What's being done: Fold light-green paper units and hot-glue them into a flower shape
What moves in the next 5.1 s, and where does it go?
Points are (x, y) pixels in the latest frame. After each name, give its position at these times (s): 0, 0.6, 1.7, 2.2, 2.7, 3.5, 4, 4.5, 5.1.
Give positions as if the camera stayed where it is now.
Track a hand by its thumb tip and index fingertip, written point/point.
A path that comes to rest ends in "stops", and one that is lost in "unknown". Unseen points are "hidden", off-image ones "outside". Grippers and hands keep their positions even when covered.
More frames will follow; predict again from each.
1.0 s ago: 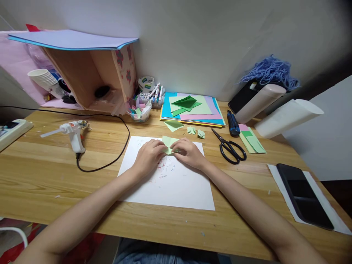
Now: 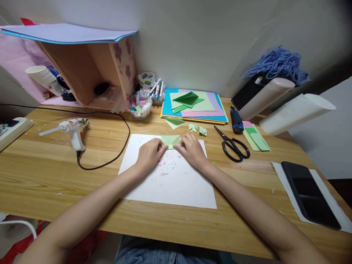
light-green folded paper: (171, 141) (170, 141) (168, 141) (169, 141) (168, 141) (172, 140) (173, 150) (172, 152) (170, 153)
left hand: (167, 146)/(162, 149) (167, 146)/(160, 150) (167, 149)/(162, 146) (166, 146)/(159, 150) (165, 147)/(159, 144) (170, 149)/(171, 147) stops
right hand: (174, 145)/(181, 148) (173, 144)/(180, 147) (174, 148)/(175, 145) (175, 145)/(179, 148) (176, 147)/(172, 148) (179, 149)/(176, 150) (178, 142)/(179, 143) (177, 145)/(176, 144) (176, 151)/(171, 152)

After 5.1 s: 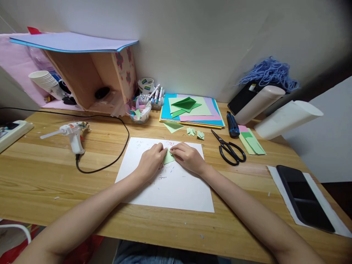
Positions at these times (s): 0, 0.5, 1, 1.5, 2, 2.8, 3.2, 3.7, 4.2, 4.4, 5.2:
left hand: (162, 156)/(167, 152) (163, 155)/(167, 152) (166, 155)/(168, 152) (166, 152)/(162, 149) (166, 151)/(166, 151) (165, 154)/(167, 154) (167, 155)/(168, 156) (167, 157)/(167, 159) (167, 160)/(163, 163) (167, 160)/(163, 163) (169, 154)/(166, 153)
right hand: (175, 154)/(170, 155) (175, 154)/(172, 157) (177, 153)/(184, 159) (175, 155)/(173, 154) (175, 155)/(172, 156) (175, 155)/(173, 157) (175, 155)/(173, 156) (174, 155)/(169, 154) (173, 154)/(171, 155) stops

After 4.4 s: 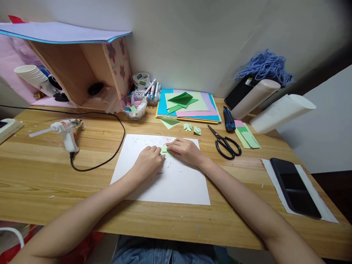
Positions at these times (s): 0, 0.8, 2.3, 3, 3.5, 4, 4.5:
left hand: (163, 156)/(159, 159) (165, 150)/(162, 149) (161, 148)/(160, 152) (162, 148)/(159, 150) (164, 150)/(168, 147) (165, 150)/(166, 152) (163, 146)/(162, 154)

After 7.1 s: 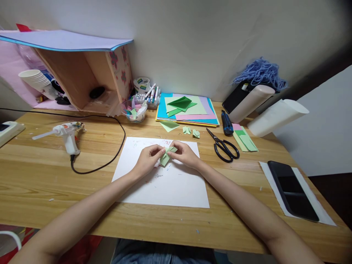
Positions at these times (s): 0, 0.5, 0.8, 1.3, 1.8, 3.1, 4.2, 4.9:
left hand: (166, 150)/(166, 156) (167, 152)/(170, 146) (166, 152)/(168, 150) (165, 153)/(166, 154) (163, 153)/(165, 153) (166, 149)/(165, 154) (169, 155)/(168, 156) (167, 151)/(164, 154)
right hand: (168, 153)/(172, 153) (172, 147)/(175, 147) (170, 150)/(172, 150) stops

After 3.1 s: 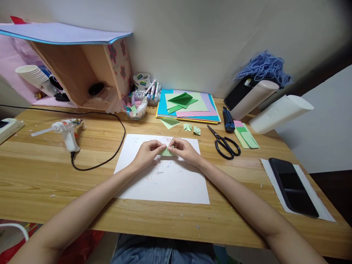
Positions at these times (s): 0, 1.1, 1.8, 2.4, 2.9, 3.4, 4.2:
left hand: (167, 146)/(165, 151) (170, 151)/(168, 153) (167, 148)/(165, 150) (168, 149)/(166, 154) (167, 150)/(166, 155) (165, 149)/(165, 152) (168, 154)/(168, 157)
right hand: (169, 148)/(171, 150) (169, 148)/(170, 150) (169, 147)/(170, 148) (172, 146)/(171, 149) (171, 151)/(169, 153) (170, 150)/(169, 152) (170, 159)/(170, 156)

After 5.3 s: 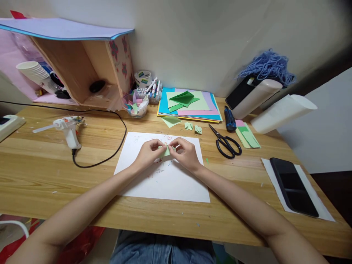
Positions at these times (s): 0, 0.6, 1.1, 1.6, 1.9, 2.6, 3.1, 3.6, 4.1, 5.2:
left hand: (167, 147)/(166, 150) (166, 145)/(165, 150) (167, 146)/(166, 148) (168, 147)/(167, 143) (169, 147)/(168, 142) (169, 146)/(168, 142) (167, 145)/(164, 139) (167, 146)/(165, 140) (167, 146)/(163, 139) (167, 146)/(162, 138)

